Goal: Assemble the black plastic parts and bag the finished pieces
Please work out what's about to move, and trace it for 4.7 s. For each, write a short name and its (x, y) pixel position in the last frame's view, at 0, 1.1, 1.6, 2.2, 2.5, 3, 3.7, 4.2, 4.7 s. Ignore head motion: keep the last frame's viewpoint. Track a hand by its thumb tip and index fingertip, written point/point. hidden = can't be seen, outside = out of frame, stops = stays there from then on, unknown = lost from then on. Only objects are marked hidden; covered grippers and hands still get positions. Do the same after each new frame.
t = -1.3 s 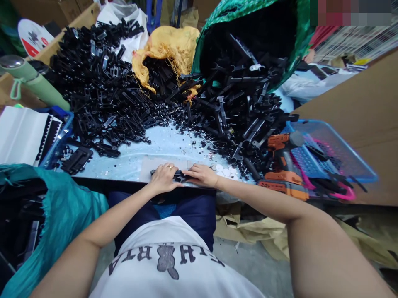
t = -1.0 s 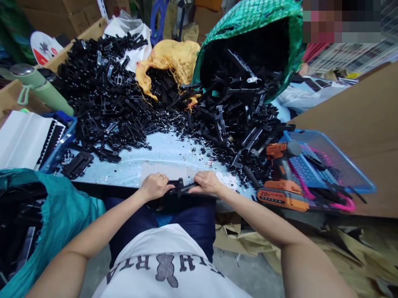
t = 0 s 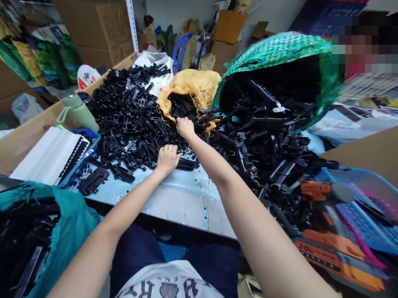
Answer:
black plastic folding assembly: hidden (199, 192) (198, 198) (198, 199) (193, 199) (189, 211) (181, 203) (182, 208) (187, 209)
short black plastic lever: hidden (148, 160) (181, 194) (191, 196) (184, 197) (175, 198) (165, 200) stops
left hand: (183, 155)/(178, 148) (149, 162)/(145, 159) (183, 198)/(183, 194) (190, 200)/(193, 188) (185, 199)/(188, 188) (182, 204)/(194, 201) (191, 210)/(194, 203) (198, 226)/(194, 205) (202, 223)/(198, 203)
right hand: (179, 124)/(178, 123) (214, 202)/(215, 195) (200, 192)/(194, 180) (197, 206)/(196, 187) (192, 206)/(191, 188) (205, 143)/(203, 145) (210, 228)/(214, 221) (204, 225)/(206, 219) (208, 222)/(212, 216)

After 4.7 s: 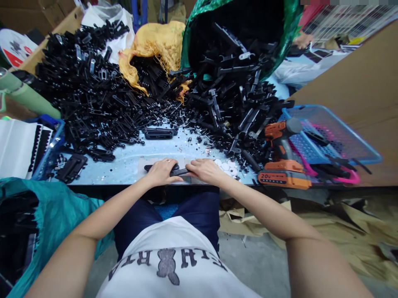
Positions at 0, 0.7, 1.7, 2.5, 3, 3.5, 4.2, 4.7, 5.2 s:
black plastic folding assembly: (168, 171) (165, 168) (166, 169) (156, 174) (174, 169) (190, 198) (159, 133) stops
short black plastic lever: (148, 168) (158, 178) (158, 179) hidden hidden hidden hidden hidden hidden
short black plastic lever: hidden hidden hidden hidden hidden hidden hidden (135, 113) (151, 152)
long black plastic arm: (182, 172) (185, 172) (187, 172) (196, 175) (188, 175) (203, 195) hidden hidden hidden
left hand: (182, 178)/(178, 163) (144, 166)/(144, 163) (151, 172)/(154, 167) (161, 178)/(157, 183) (173, 174)/(169, 168) (174, 201)/(188, 179) (146, 124)/(145, 122) (139, 116)/(137, 117) (151, 155)/(151, 157)
right hand: (187, 176)/(191, 171) (186, 161)/(184, 160) (183, 177)/(179, 168) (151, 173)/(146, 167) (189, 178)/(199, 174) unknown

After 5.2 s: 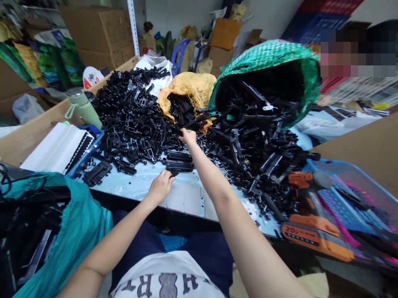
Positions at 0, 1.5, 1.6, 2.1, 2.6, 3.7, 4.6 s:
black plastic folding assembly: (177, 132) (196, 191) (196, 193) (188, 196) (185, 194) (184, 197) (190, 193)
short black plastic lever: (172, 174) (185, 185) hidden hidden hidden (168, 192) (177, 202)
long black plastic arm: hidden hidden hidden hidden (224, 156) (199, 205) (216, 205)
left hand: (172, 177)/(172, 179) (184, 190)/(188, 179) (185, 190)/(188, 179) (181, 192)/(184, 179) (186, 193)/(188, 179) (198, 211)/(194, 196) (187, 175)/(188, 176)
right hand: (180, 130)/(180, 134) (195, 187)/(189, 175) (193, 190)/(188, 177) (201, 170)/(198, 161) (223, 160)/(221, 154) (202, 210)/(205, 206) (226, 176)/(223, 175)

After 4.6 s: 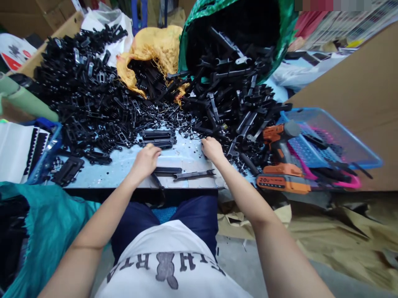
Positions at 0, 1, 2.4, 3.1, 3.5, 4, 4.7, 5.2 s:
black plastic folding assembly: (168, 170) (165, 170) (177, 216) (161, 152) (156, 154) stops
black plastic folding assembly: hidden hidden hidden hidden (146, 102) (189, 167) (179, 169) (171, 164)
short black plastic lever: hidden hidden hidden hidden hidden (149, 152) (165, 162) (160, 167)
long black plastic arm: (194, 175) (182, 176) (198, 225) hidden hidden hidden hidden hidden
left hand: (162, 153)/(164, 153) (152, 172)/(154, 166) (162, 202)/(169, 206) (158, 154)/(158, 146) (134, 116)/(129, 116) (151, 152)/(152, 146) (165, 166)/(167, 156) (161, 165)/(163, 155)
right hand: (205, 145)/(203, 145) (181, 170)/(177, 169) (200, 213)/(193, 211) (149, 104)/(150, 104) (149, 106)/(151, 102) (192, 161)/(187, 156) (176, 161)/(173, 151) (167, 170)/(165, 154)

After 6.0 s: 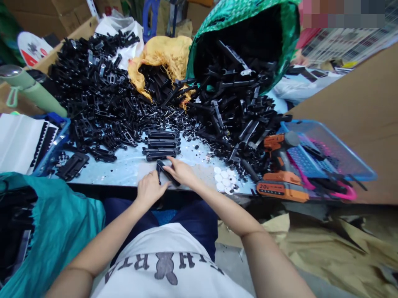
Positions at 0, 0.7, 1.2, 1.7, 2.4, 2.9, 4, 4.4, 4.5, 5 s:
black plastic folding assembly: (169, 174) (168, 164) (206, 166) (193, 174) (193, 174) (193, 174) (185, 164) (183, 167) (186, 170) (179, 172)
short black plastic lever: (159, 174) (147, 175) (137, 176) hidden hidden hidden hidden hidden hidden hidden
short black plastic lever: hidden hidden hidden hidden (94, 155) (154, 177) (174, 168) (162, 163) (156, 163) (171, 163)
left hand: (165, 179)/(157, 175) (161, 176)/(160, 168) (141, 181)/(142, 180) (181, 190)/(181, 178) (112, 157)/(100, 156) (149, 174)/(149, 183) (175, 170)/(175, 161) (164, 165)/(166, 156) (159, 164)/(161, 155) (170, 168)/(172, 159)
right hand: (166, 168)/(168, 159) (164, 169)/(167, 159) (196, 174)/(192, 159) (235, 163)/(230, 161) (185, 165)/(183, 163) (151, 179)/(157, 176) (187, 170)/(186, 162) (184, 175)/(175, 162) (187, 179)/(176, 174) (183, 162)/(177, 154)

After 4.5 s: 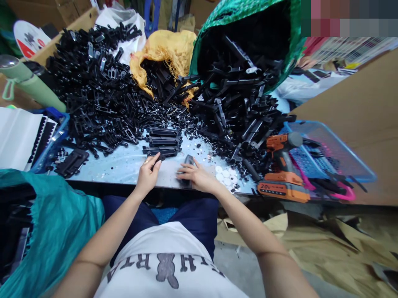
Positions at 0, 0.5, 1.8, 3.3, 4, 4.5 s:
black plastic folding assembly: (187, 168) (181, 170) (164, 169) (174, 172) (169, 173) (168, 174)
short black plastic lever: (157, 161) (173, 161) (147, 171) (164, 181) (161, 182) (159, 181)
long black plastic arm: hidden hidden (194, 140) (194, 181) stops
left hand: (161, 162)/(162, 153) (171, 166)/(174, 157) (168, 170)/(173, 163) (187, 149)/(185, 150) (158, 166)/(154, 164) (157, 163)/(157, 169)
right hand: (188, 177)/(177, 173) (185, 160)/(178, 152) (198, 149)/(197, 146) (216, 157)/(210, 154) (196, 167)/(192, 162) (186, 164)/(187, 166)

